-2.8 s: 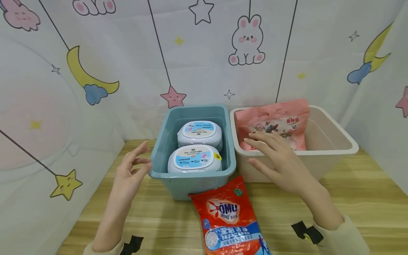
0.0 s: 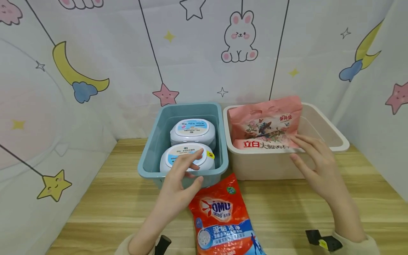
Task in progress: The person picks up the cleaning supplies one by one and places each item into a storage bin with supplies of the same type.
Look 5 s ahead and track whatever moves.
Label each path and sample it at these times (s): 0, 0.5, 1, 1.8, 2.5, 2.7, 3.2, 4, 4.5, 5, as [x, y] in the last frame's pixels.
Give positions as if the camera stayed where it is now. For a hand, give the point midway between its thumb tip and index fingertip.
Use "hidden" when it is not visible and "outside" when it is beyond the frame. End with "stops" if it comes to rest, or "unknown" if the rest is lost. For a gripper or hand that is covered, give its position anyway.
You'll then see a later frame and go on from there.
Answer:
left hand: [199, 164] [209, 173] [218, 182] [229, 198] [239, 213] [239, 219] [241, 229] [238, 236] [234, 244] [233, 244]
right hand: [285, 146] [289, 146] [294, 146] [300, 148] [301, 148] stops

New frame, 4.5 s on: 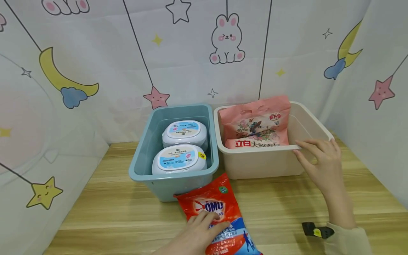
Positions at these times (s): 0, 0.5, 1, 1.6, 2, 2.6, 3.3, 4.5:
red OMO detergent bag: [216, 220] [216, 220] [216, 220] [216, 220] [217, 221] [217, 223] [219, 224] [226, 226]

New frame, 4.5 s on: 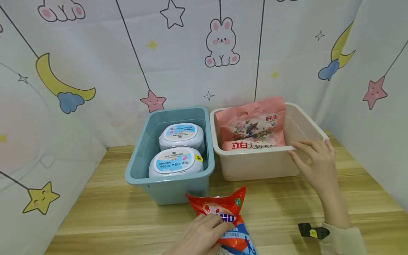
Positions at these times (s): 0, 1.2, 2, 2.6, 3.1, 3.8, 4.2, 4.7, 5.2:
red OMO detergent bag: [222, 228] [233, 230] [241, 226] [245, 219] [249, 213] [253, 206] [254, 202] [256, 196] [256, 191]
left hand: [228, 237] [241, 242] [250, 237] [254, 229] [257, 223] [259, 215] [259, 212] [261, 206] [260, 200]

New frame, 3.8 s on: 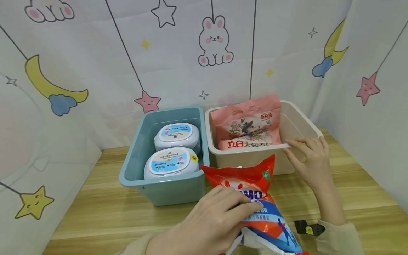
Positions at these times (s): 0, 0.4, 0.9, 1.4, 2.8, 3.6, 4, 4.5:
red OMO detergent bag: [247, 205] [248, 202] [250, 196] [250, 190] [246, 149] [249, 140] [252, 133] [251, 130]
left hand: [253, 215] [253, 211] [255, 205] [254, 200] [248, 155] [250, 141] [254, 135] [254, 130]

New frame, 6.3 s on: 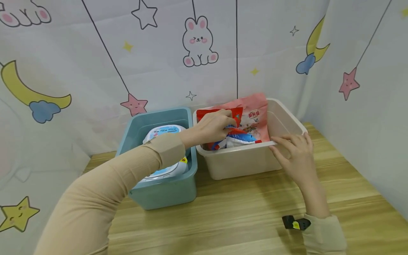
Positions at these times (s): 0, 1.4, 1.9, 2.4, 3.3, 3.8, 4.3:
left hand: [230, 129] [227, 140] [228, 144] [228, 139] [228, 139] [222, 139] unknown

